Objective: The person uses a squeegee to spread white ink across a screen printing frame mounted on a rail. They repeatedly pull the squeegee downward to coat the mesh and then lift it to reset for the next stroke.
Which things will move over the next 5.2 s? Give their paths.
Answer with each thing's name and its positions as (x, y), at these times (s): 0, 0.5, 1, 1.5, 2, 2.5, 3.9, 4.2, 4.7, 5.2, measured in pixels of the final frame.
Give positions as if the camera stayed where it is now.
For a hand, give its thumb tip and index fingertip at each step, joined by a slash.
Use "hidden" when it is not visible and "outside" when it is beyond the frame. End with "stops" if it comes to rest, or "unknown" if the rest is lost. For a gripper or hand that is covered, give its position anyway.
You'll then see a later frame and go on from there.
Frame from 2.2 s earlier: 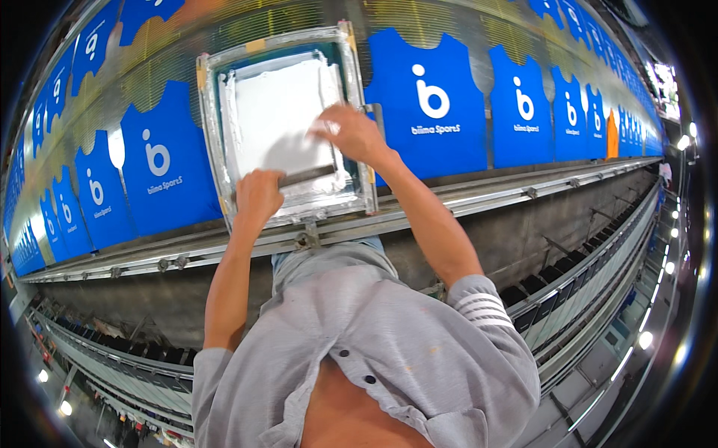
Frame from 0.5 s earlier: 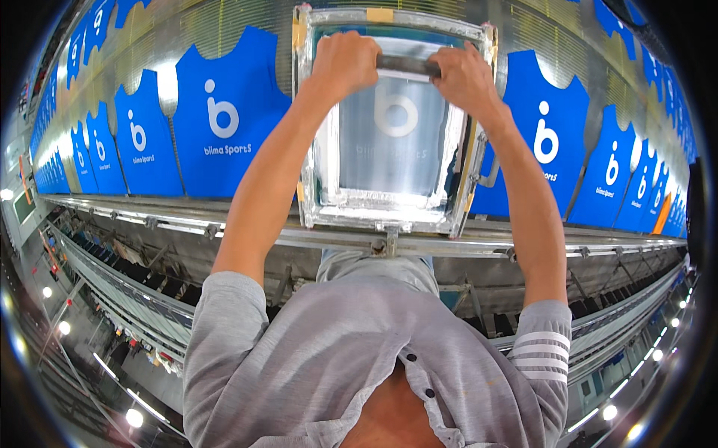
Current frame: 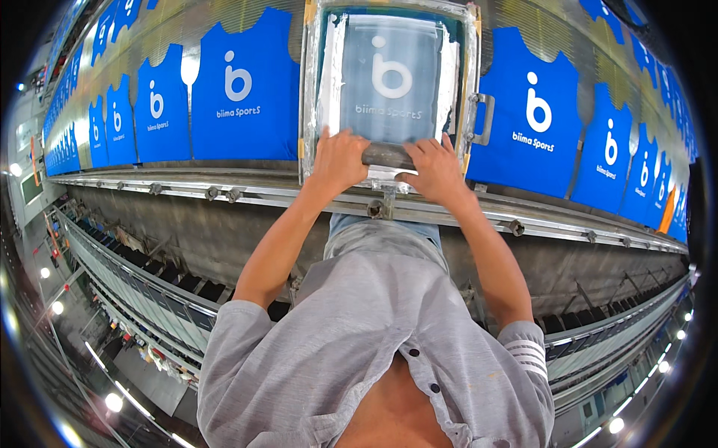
squeegee with gray handle: (387, 155) (383, 117) (392, 50) (364, 165) (241, 152) (243, 158) (250, 137) (256, 31) (251, 114) (244, 148)
metal screen printing frame: (389, 92) (391, 94) (397, 99) (374, 89) (248, 90) (251, 94) stops
left hand: (356, 157)/(367, 146) (373, 114)/(382, 108) (378, 53)/(390, 46) (352, 170)/(366, 152) (230, 154)/(241, 146) (240, 158)/(243, 154) (225, 137)/(236, 132) (228, 42)/(239, 36) (228, 119)/(240, 114) (235, 149)/(245, 140)
right hand: (407, 168)/(412, 150) (481, 99)/(487, 101) (489, 97)/(495, 95) (486, 80)/(482, 80) (335, 75)/(339, 75) (335, 71)/(342, 69) (271, 137)/(272, 131) (276, 33)/(276, 28) (269, 111)/(269, 111) (292, 88)/(318, 66)

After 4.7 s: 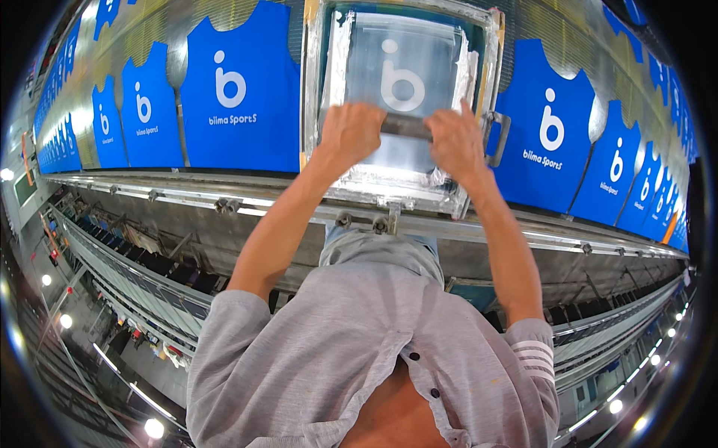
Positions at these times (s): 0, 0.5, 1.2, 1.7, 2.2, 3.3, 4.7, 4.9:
squeegee with gray handle: (404, 127) (389, 167) (409, 18) (387, 186) (247, 163) (249, 35) (250, 30) (245, 91)
metal screen printing frame: (401, 103) (401, 103) (405, 102) (398, 101) (254, 91) (242, 98) stops
left hand: (366, 126)/(380, 121) (377, 168)/(389, 157) (384, 18)/(402, 9) (368, 189)/(381, 171) (234, 165)/(244, 154) (222, 53)/(232, 45) (218, 40)/(230, 33) (218, 95)/(229, 90)
right hand: (436, 132)/(433, 130) (471, 114)/(496, 97) (499, 108)/(500, 110) (510, 97)/(508, 94) (353, 73)/(355, 70) (274, 46)/(274, 39) (273, 32)/(273, 23) (271, 91)/(269, 85)

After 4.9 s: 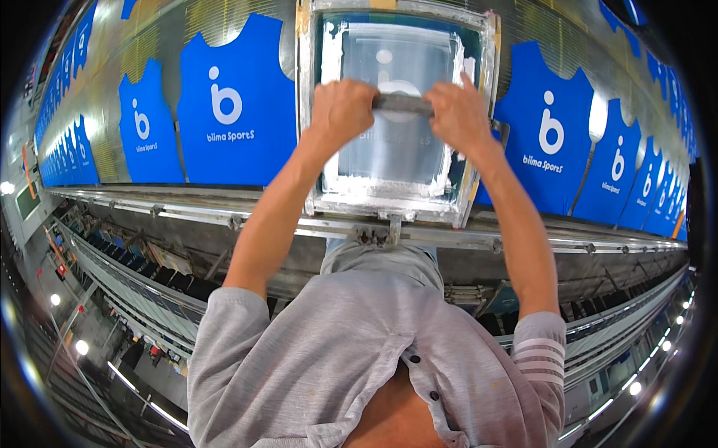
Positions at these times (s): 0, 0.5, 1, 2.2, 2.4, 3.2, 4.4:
squeegee with gray handle: (401, 104) (389, 174) (399, 40) (242, 178) (238, 172) (250, 115) (242, 134)
metal screen printing frame: (396, 110) (396, 110) (399, 109) (251, 99) (248, 100) (250, 106) (250, 106)
left hand: (361, 102)/(374, 98) (371, 176)/(386, 164) (380, 43)/(393, 36) (230, 180)/(237, 173) (225, 175)/(232, 171) (227, 125)/(232, 121) (216, 136)/(224, 130)
right hand: (435, 112)/(431, 104) (451, 140)/(471, 120) (496, 114)/(499, 113) (333, 90)/(338, 89) (326, 88)/(330, 88) (259, 119)/(264, 111) (265, 135)/(265, 128)

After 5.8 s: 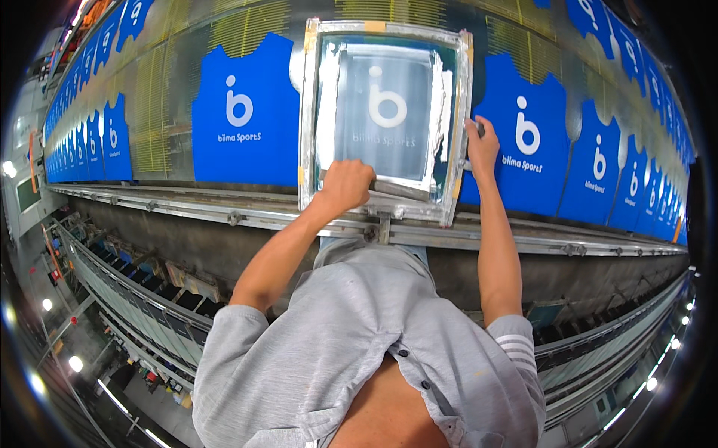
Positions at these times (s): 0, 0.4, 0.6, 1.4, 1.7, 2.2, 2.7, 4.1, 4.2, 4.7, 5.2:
squeegee with gray handle: (376, 187) (387, 42) (384, 85) (258, 180) (203, 119) (240, 140) (257, 68) (260, 60) (255, 85) (250, 173) (246, 118)
metal screen printing frame: (385, 121) (390, 123) (391, 123) (286, 107) (276, 111) (262, 115) (250, 117) (250, 117) (250, 117) (250, 117) (272, 117)
left hand: (360, 183)/(369, 177) (373, 44)/(382, 40) (372, 88)/(379, 87) (248, 184)/(255, 173) (206, 135)/(204, 134) (228, 149)/(233, 143) (230, 78)/(235, 72) (233, 69)/(241, 63) (231, 93)/(238, 87) (231, 174)/(237, 166) (235, 120)/(245, 114)
right hand: (472, 121)/(478, 119) (477, 125)/(476, 128) (479, 121)/(478, 127) (374, 96)/(375, 97) (352, 100)/(351, 101) (340, 98)/(343, 98) (279, 71)/(277, 65) (283, 61)/(282, 54) (281, 83)/(278, 79) (262, 180)/(269, 165) (338, 106)/(353, 108)

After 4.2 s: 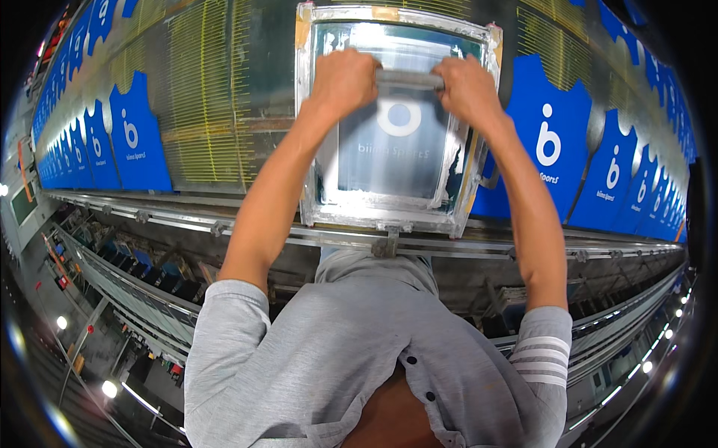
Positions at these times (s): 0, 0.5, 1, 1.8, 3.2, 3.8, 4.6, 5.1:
squeegee with gray handle: (404, 80) (391, 193) (389, 122) (385, 202) (144, 167) (168, 122) (147, 98) (149, 129)
metal screen printing frame: (396, 123) (396, 123) (395, 116) (394, 114) (167, 125) (163, 131) (138, 141) (138, 141)
left hand: (363, 82)/(370, 75) (360, 192)/(368, 182) (374, 123)/(383, 115) (380, 215)/(389, 196) (142, 167)/(146, 162) (165, 118)/(171, 121) (136, 109)/(141, 100) (137, 134)/(142, 131)
right hand: (445, 89)/(439, 81) (411, 204)/(418, 185) (491, 126)/(494, 125) (509, 111)/(508, 106) (208, 109)/(214, 109) (204, 114)/(214, 113) (156, 95)/(160, 94) (160, 125)/(160, 122)

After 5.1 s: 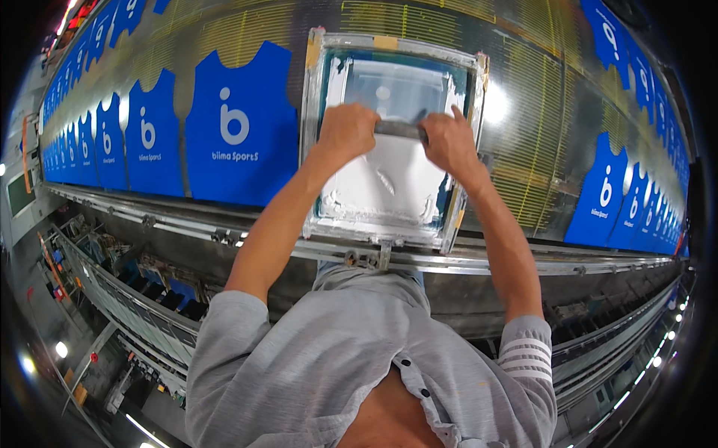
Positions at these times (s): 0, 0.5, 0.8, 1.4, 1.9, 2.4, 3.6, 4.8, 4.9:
squeegee with gray handle: (398, 131) (389, 163) (409, 57) (384, 204) (380, 207) (400, 72) (238, 192) (249, 103) (248, 114)
metal screen printing frame: (392, 142) (392, 142) (392, 142) (392, 142) (389, 136) (394, 145) (242, 130) (246, 138) (246, 138)
left hand: (364, 130)/(370, 128) (356, 162)/(369, 152) (369, 59)/(381, 54) (359, 204)/(367, 195) (368, 207)/(374, 201) (382, 74)/(397, 67) (224, 194)/(235, 185) (223, 106)/(237, 99) (223, 117)/(236, 110)
right hand: (430, 134)/(425, 130) (425, 168)/(420, 166) (443, 72)/(439, 68) (416, 208)/(414, 204) (477, 145)/(491, 140) (487, 152)/(485, 154) (332, 119)/(336, 118) (268, 99)/(266, 99) (268, 110)/(266, 111)

